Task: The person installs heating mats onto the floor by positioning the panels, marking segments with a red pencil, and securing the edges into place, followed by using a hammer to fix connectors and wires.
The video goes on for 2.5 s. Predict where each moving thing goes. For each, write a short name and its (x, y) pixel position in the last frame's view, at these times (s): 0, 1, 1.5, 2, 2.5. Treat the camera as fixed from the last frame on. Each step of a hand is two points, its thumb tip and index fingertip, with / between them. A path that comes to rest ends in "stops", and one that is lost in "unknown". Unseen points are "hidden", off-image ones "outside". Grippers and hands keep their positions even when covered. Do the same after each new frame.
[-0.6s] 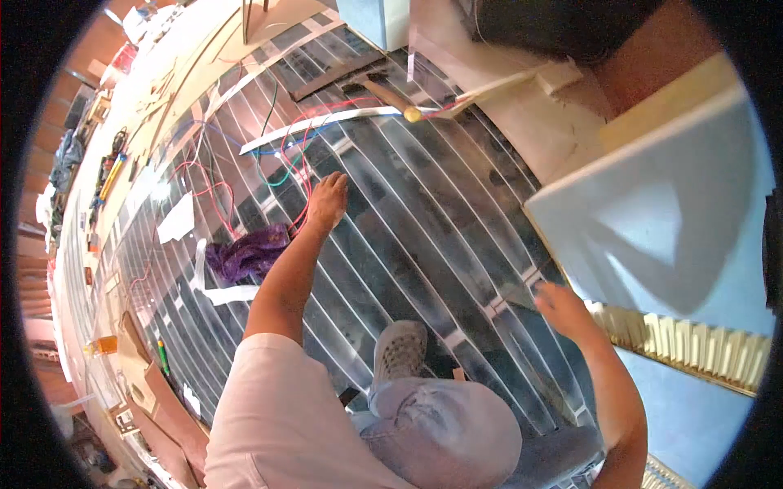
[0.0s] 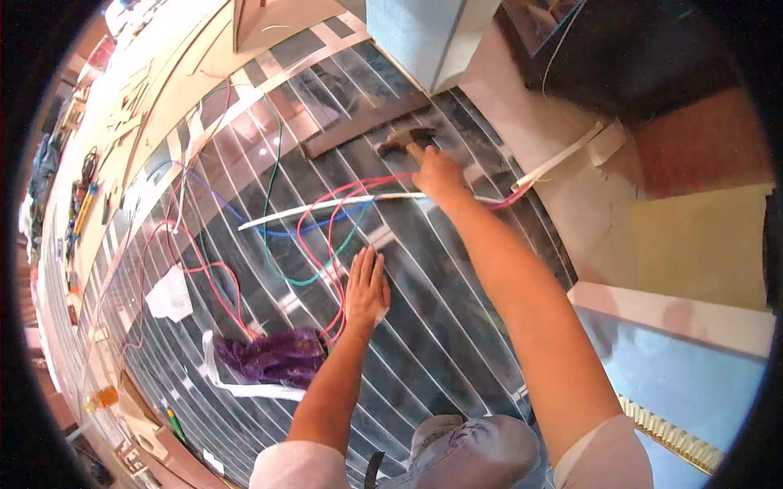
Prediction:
claw hammer with wooden handle: (417, 153) (375, 115) (373, 38) (551, 381) (544, 446)
dark metal try square: (368, 123) (350, 135) (349, 90) (560, 359) (528, 467)
left hand: (385, 279)/(383, 255) (385, 288)/(382, 264) (375, 289)/(374, 265) (368, 264)/(369, 246) (531, 376)/(544, 369)
right hand: (423, 171)/(436, 158) (382, 108)/(390, 121) (346, 68)/(379, 49) (524, 392)/(541, 374) (532, 452)/(541, 448)

